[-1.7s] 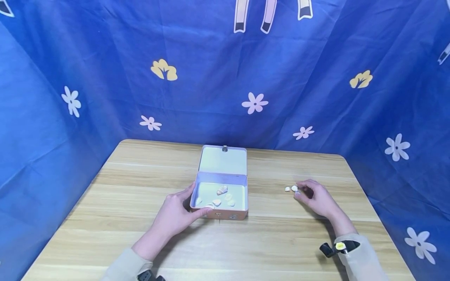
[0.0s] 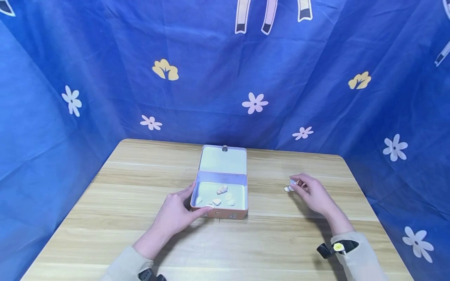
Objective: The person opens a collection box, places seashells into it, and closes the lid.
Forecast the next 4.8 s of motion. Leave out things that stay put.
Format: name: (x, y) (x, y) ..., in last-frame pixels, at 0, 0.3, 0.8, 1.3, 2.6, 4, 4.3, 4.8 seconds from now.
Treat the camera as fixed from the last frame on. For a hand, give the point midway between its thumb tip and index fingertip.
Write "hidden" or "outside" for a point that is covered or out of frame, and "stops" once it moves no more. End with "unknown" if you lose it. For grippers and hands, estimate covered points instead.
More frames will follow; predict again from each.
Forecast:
blue-grey seashell: (292, 183) (285, 177) (264, 174) (245, 179) (222, 188) (221, 197) stops
right hand: (279, 182) (271, 177) (250, 176) (231, 180) (207, 190) (269, 178) (276, 180) (277, 188)

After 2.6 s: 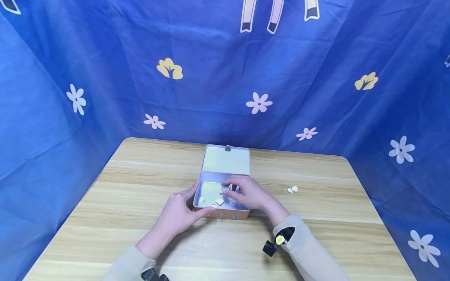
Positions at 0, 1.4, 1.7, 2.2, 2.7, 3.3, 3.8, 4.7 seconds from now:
round white seashell: (295, 189) (295, 189) (295, 189) (295, 189) (296, 189) (293, 182) (282, 178) (251, 177)
right hand: (210, 190) (272, 179) (280, 180) (280, 189) (281, 190) (278, 184) (267, 181) (235, 180)

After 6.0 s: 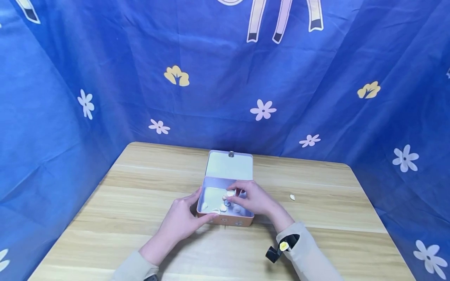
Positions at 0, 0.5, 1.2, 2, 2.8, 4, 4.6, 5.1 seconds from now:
round white seashell: (231, 194) (223, 201) stops
small white seashell: (292, 197) (292, 197) (292, 197) (292, 197) (293, 196) (280, 182) (263, 181) (249, 185)
right hand: (215, 197) (222, 192) (260, 186) (280, 195) (280, 198) (266, 182) (249, 183) (234, 187)

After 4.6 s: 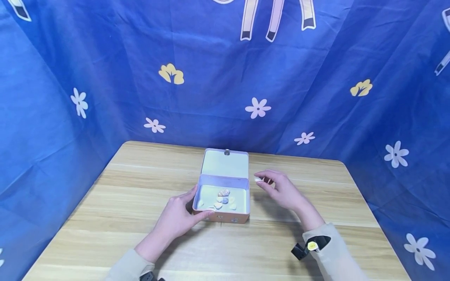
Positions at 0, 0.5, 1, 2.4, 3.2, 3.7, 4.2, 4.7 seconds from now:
small white seashell: (258, 179) (244, 182) (232, 186) (232, 200) stops
left hand: (192, 199) (192, 199) (192, 199) (192, 198) (188, 184) (188, 172) (189, 165) (189, 162)
right hand: (244, 180) (229, 184) (218, 188) (214, 189) (223, 184) (229, 178) (237, 172) (239, 170)

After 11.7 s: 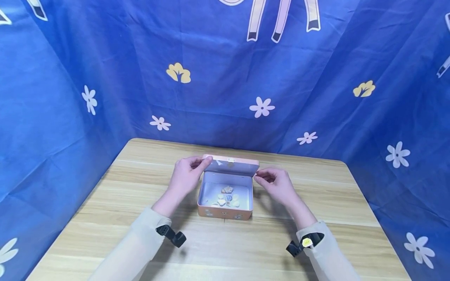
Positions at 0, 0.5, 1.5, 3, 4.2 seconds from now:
hinged lid of pink tin box: (231, 165) (230, 167) (229, 171) (228, 181) (228, 186)
left hand: (198, 160) (197, 162) (198, 167) (197, 181) (197, 191)
right hand: (244, 177) (231, 183) (217, 184) (214, 203) (213, 215)

